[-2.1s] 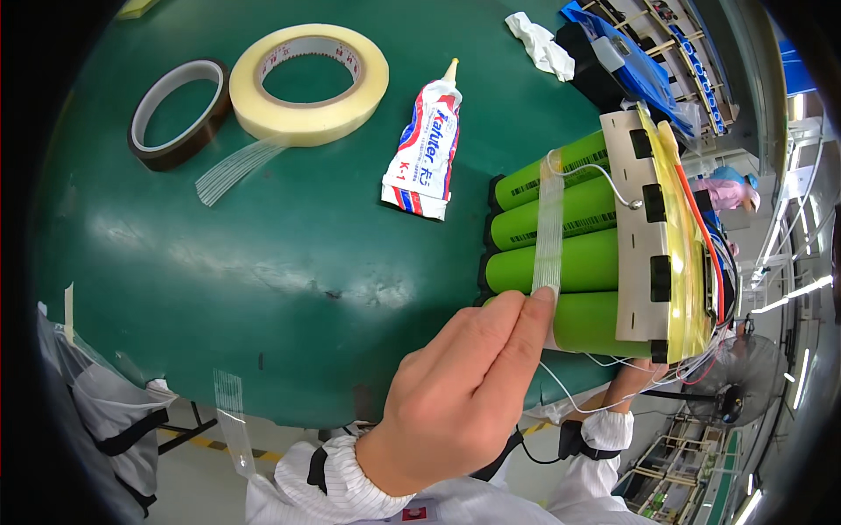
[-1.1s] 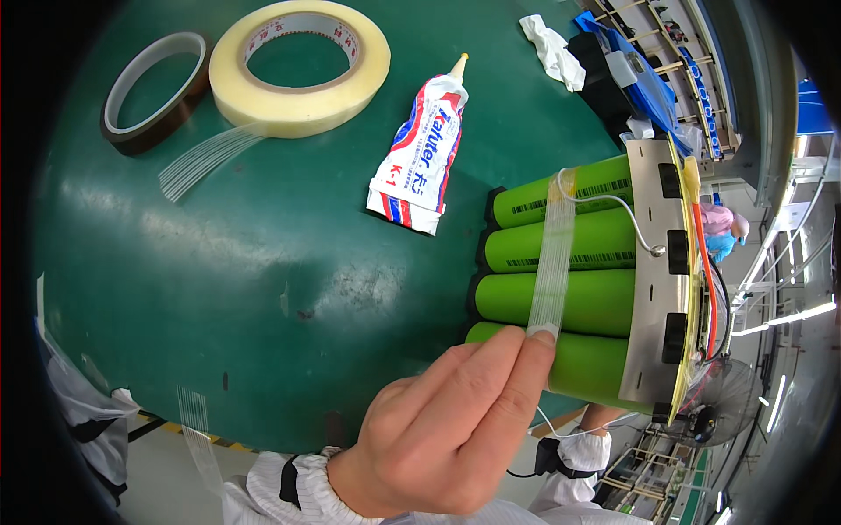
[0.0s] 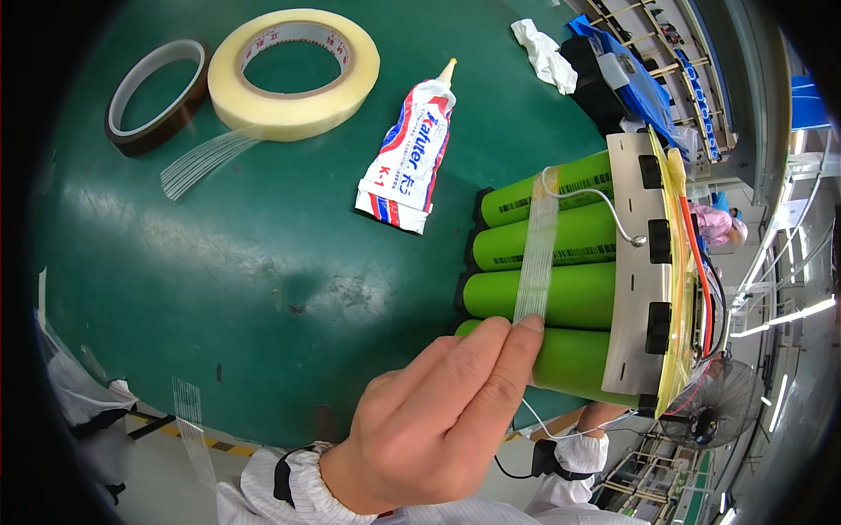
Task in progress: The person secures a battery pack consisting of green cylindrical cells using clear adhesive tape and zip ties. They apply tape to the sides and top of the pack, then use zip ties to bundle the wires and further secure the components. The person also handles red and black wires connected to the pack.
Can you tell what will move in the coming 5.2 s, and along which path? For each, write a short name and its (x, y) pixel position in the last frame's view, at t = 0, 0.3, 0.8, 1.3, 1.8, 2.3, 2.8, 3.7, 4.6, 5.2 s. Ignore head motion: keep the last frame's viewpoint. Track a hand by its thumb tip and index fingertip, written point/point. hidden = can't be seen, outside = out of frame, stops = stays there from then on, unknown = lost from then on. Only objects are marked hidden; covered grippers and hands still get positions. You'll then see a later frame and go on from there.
strip of clear filament tape: (530, 312) (525, 315) (521, 314) (514, 304) (515, 310) (512, 300) (509, 305) (546, 327) stops
left hand: (485, 353)/(523, 318) (481, 353)/(518, 319) (470, 357)/(511, 324) (471, 349)/(515, 315) (468, 354)/(511, 324) (470, 348)/(514, 317) (499, 308)/(522, 293) (508, 326)/(535, 299) (502, 320)/(534, 300) (494, 314)/(518, 291)
right hand: (621, 357)/(626, 352) (620, 357)/(625, 353) (616, 357)/(621, 353) (610, 365)/(616, 361) (615, 362)/(621, 358) (615, 362)/(621, 358) (629, 356)/(624, 360) (634, 357)/(629, 353) (638, 356)/(632, 352) (641, 357)/(630, 358)

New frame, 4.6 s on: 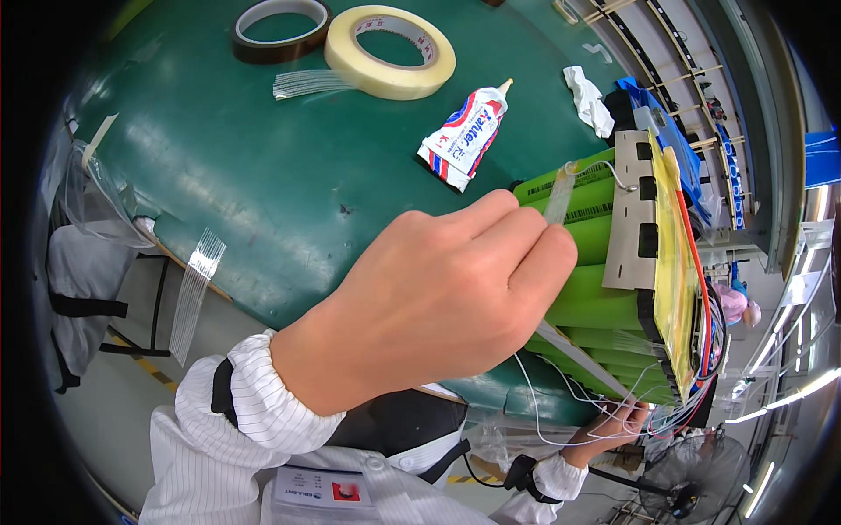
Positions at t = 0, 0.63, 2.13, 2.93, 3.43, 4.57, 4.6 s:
strip of clear filament tape: (548, 331) (547, 335) (535, 316) (535, 321) (539, 333) (530, 321) (530, 321)
left hand: (519, 262)/(549, 239) (511, 266)/(536, 241) (496, 275)/(533, 251) (517, 268)/(557, 244) (510, 260)/(543, 244) (492, 266)/(529, 245) (489, 266)/(527, 244)

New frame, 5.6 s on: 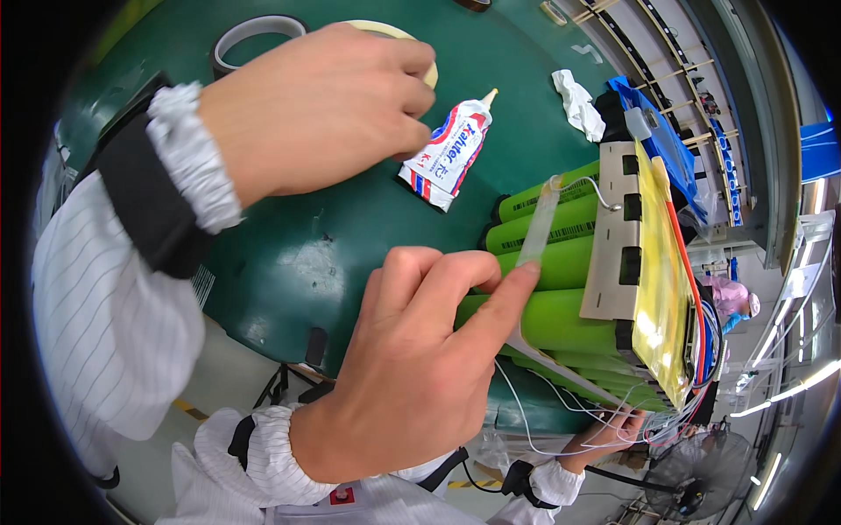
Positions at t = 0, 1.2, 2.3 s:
green cell battery pack: (598, 281) (598, 281) (614, 315)
left hand: (463, 327)/(509, 276) (512, 283)/(488, 322) (405, 241)/(425, 248)
right hand: (632, 403)/(623, 404) (622, 401)/(622, 397) (608, 392)/(608, 387)

